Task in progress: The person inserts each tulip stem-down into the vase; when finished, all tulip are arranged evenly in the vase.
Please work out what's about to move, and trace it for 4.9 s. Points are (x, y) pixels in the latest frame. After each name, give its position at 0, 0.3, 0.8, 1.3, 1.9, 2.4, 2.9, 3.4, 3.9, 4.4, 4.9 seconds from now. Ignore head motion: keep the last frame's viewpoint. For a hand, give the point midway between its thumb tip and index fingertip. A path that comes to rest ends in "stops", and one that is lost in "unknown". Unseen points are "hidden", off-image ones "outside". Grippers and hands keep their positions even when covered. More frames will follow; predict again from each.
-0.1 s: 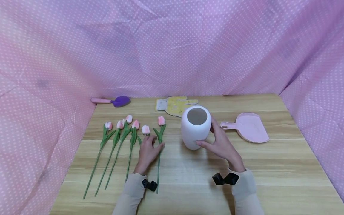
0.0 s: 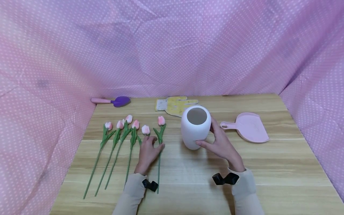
pink artificial tulip: (160, 142) (160, 142) (160, 142) (160, 141) (159, 139) (156, 138) (150, 134) (145, 134) (139, 133) (130, 132) (125, 131)
left hand: (159, 143) (159, 146) (159, 147) (160, 145) (159, 143) (156, 141) (152, 138) (146, 135) (140, 134) (131, 130) (125, 129)

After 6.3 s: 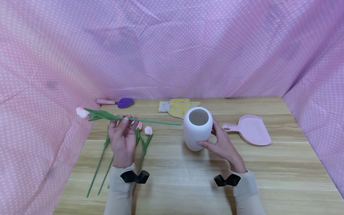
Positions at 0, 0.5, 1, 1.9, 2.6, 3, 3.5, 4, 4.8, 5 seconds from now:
pink artificial tulip: (119, 118) (128, 108) (144, 104) (169, 105) (181, 101) (191, 102) (199, 119) (192, 117) stops
left hand: (122, 117) (132, 108) (147, 104) (173, 107) (186, 105) (192, 106) (193, 107) (184, 105) (142, 109) (138, 116)

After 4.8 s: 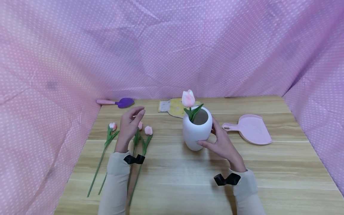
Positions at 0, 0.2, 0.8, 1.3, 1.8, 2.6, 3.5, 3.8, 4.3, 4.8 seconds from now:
pink artificial tulip: (145, 150) (145, 150) (145, 150) (145, 150) (145, 150) (145, 152) (144, 150) (142, 150) (138, 149) (133, 147)
left hand: (142, 109) (138, 116) (139, 141) (141, 155) (142, 158) (143, 158) (144, 154) (143, 154) (139, 153) (133, 151)

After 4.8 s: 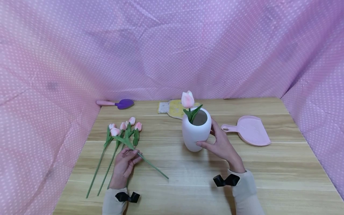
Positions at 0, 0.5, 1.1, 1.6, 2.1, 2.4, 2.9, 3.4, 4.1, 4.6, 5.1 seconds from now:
pink artificial tulip: (132, 148) (127, 147) (122, 146) (118, 146) (115, 144) (114, 141) (112, 138) (114, 133) (123, 122) (136, 116) (155, 116)
left hand: (133, 151) (129, 148) (123, 146) (120, 144) (117, 143) (116, 140) (114, 135) (115, 129) (128, 120) (141, 115) (161, 115)

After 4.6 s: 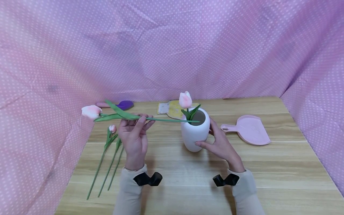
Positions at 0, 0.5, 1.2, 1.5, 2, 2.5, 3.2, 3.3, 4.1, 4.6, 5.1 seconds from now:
pink artificial tulip: (135, 118) (154, 117) (169, 118) (177, 118) (184, 113) (192, 119) stops
left hand: (139, 116) (159, 116) (174, 118) (182, 121) (174, 123) (182, 122) (158, 121) (152, 121) (125, 130) (129, 141) (132, 149)

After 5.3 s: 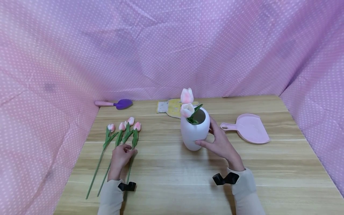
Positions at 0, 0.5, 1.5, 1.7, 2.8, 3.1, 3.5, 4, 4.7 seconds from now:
pink artificial tulip: (134, 145) (133, 146) (132, 146) (131, 146) (126, 146) (123, 145) (119, 145) (115, 145) (112, 146)
left hand: (131, 151) (131, 154) (131, 153) (130, 151) (127, 149) (124, 148) (122, 147) (120, 145) (116, 145)

